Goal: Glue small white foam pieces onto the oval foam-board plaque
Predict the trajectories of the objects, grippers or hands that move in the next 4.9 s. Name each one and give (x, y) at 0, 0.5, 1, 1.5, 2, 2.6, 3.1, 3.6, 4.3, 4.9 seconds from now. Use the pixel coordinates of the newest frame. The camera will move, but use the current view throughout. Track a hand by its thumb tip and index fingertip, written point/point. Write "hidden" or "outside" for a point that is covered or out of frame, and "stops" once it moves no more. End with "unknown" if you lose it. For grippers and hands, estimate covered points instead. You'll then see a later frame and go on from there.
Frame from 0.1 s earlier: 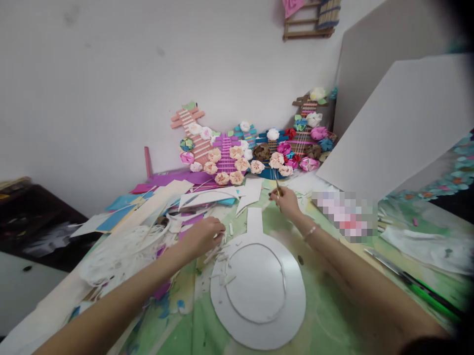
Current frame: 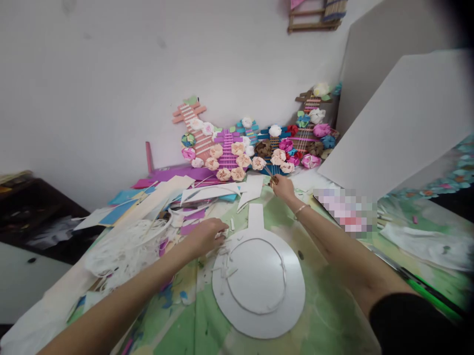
gold-handled scissors: (273, 181) (269, 178) (244, 212) (251, 215) (253, 212) (246, 219) (259, 228) (265, 223) (276, 215) (276, 216)
oval white foam-board plaque: (258, 278) (258, 278) (258, 278) (258, 278) (258, 278) (258, 278) (277, 290) stops
left hand: (223, 238)/(229, 236) (212, 238)/(214, 238) (218, 241)/(225, 237) (195, 220)/(195, 215) (172, 227)/(173, 228) (179, 235)/(177, 232) (170, 235)/(173, 232) (192, 224)/(192, 224) (191, 222)/(179, 218) (197, 218)/(196, 213)
right hand: (269, 182)/(270, 180) (265, 179)/(268, 177) (242, 217)/(242, 216) (252, 225)/(249, 223) (249, 222)/(247, 218) (248, 225)/(242, 222) (265, 232)/(258, 233) unknown

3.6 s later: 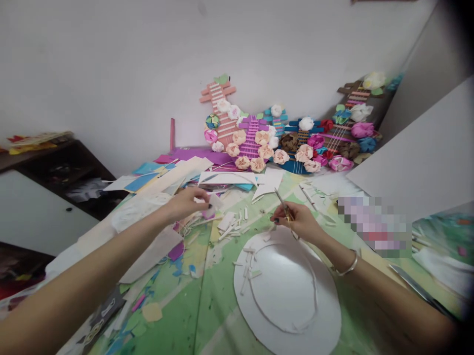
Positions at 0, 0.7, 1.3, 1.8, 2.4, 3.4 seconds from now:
gold-handled scissors: (282, 218) (296, 213) (295, 214) (295, 216) (296, 215) (300, 216)
purple paper scrap: (208, 213) (208, 213) (208, 213) (219, 224) (217, 225) (166, 232)
left hand: (209, 205)/(209, 205) (206, 203)/(195, 197) (212, 201)/(211, 196) (201, 220)/(209, 221) (193, 217)/(190, 224) (175, 215)/(177, 214)

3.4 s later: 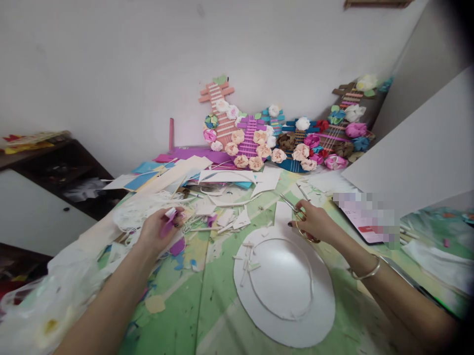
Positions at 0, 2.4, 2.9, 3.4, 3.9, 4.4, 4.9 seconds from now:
gold-handled scissors: (296, 211) (268, 198) stops
blue hot glue gun: hidden outside outside outside (300, 270) (287, 251) (286, 248)
purple paper scrap: (168, 226) (189, 230) (251, 264) (251, 255) (235, 251) (233, 249) (236, 253)
left hand: (176, 211)/(178, 210) (195, 210)/(196, 211) (256, 266)/(251, 267) (253, 254)/(250, 256) (244, 248)/(244, 248) (242, 244)/(247, 242) (245, 252)/(252, 248)
right hand: (293, 222)/(293, 214) outside unknown

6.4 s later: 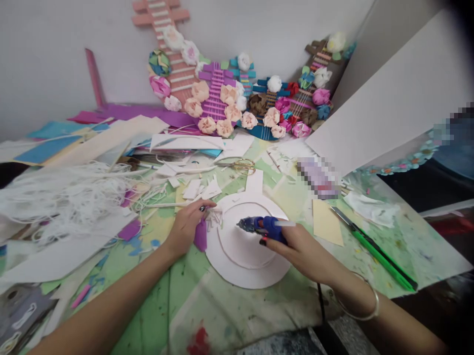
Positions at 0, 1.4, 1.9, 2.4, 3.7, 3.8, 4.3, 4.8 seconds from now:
blue hot glue gun: (264, 227) (262, 216) (261, 207) hidden (288, 255) (298, 251) (278, 211) (287, 244)
purple paper scrap: (201, 233) (195, 206) (199, 221) (189, 216) (206, 212) (213, 214) (196, 203) (177, 195)
left hand: (203, 208)/(215, 207) (199, 204)/(198, 201) (197, 206)/(196, 216) (194, 213)/(191, 221) (204, 210)/(213, 195) (210, 213)/(212, 198) (191, 201)/(196, 198) (173, 192)/(181, 189)
right hand: (264, 238)/(266, 240) (267, 228)/(261, 230) (261, 215)/(275, 225) unknown

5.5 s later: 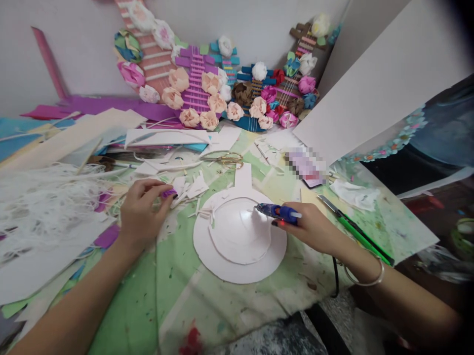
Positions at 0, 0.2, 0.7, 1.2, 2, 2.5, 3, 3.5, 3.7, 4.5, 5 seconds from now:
blue hot glue gun: (279, 213) (290, 226) (290, 267) (258, 237) (268, 223) (281, 214) (262, 233) (267, 208) (275, 225) (284, 225) (269, 231)
bunch of small white foam sticks: (204, 213) (204, 213) (204, 213) (204, 213) (204, 213) (204, 213) (202, 211) (197, 203) (200, 204) (235, 212) (233, 211)
left hand: (172, 194)/(173, 188) (175, 197)/(178, 191) (177, 198)/(180, 193) (178, 199)/(181, 197) (193, 217)/(213, 202) (194, 216)/(206, 214) (196, 213)/(200, 212) (190, 208)/(193, 203) (194, 210)/(197, 207) (223, 207)/(229, 209) (198, 222)/(203, 219)
right hand: (278, 223)/(283, 224) (289, 234)/(296, 237) (292, 278)/(300, 278) (258, 253)/(261, 252) (266, 234)/(262, 232) (278, 225)/(271, 219) (263, 245)/(266, 241) (265, 220)/(264, 220) (274, 235)/(270, 234) (282, 237)/(281, 236) (268, 244)/(270, 242)

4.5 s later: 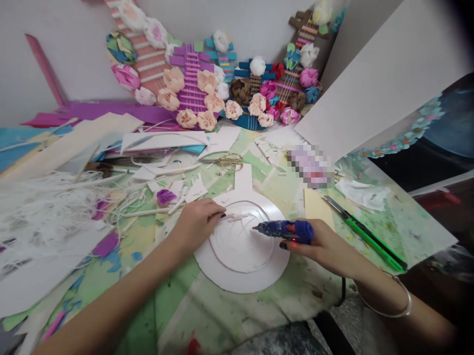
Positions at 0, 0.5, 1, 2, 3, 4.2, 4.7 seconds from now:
blue hot glue gun: (286, 231) (269, 237) (286, 233) (278, 212) (307, 236) (281, 227) (293, 245)
small white foam piece: hidden hidden hidden (230, 188) (249, 208) (246, 213) (246, 213)
left hand: (222, 212)/(227, 214) (196, 228)/(201, 224) (211, 201)/(215, 201) (233, 189)/(241, 190) (245, 205)/(252, 209) (188, 193)/(194, 190) (200, 191)/(197, 183)
right hand: (283, 244)/(282, 242) (269, 251)/(271, 248) (283, 245)/(283, 243) (273, 224)/(280, 226) (302, 249)/(303, 249) (277, 237)/(287, 239) (289, 256)/(296, 260)

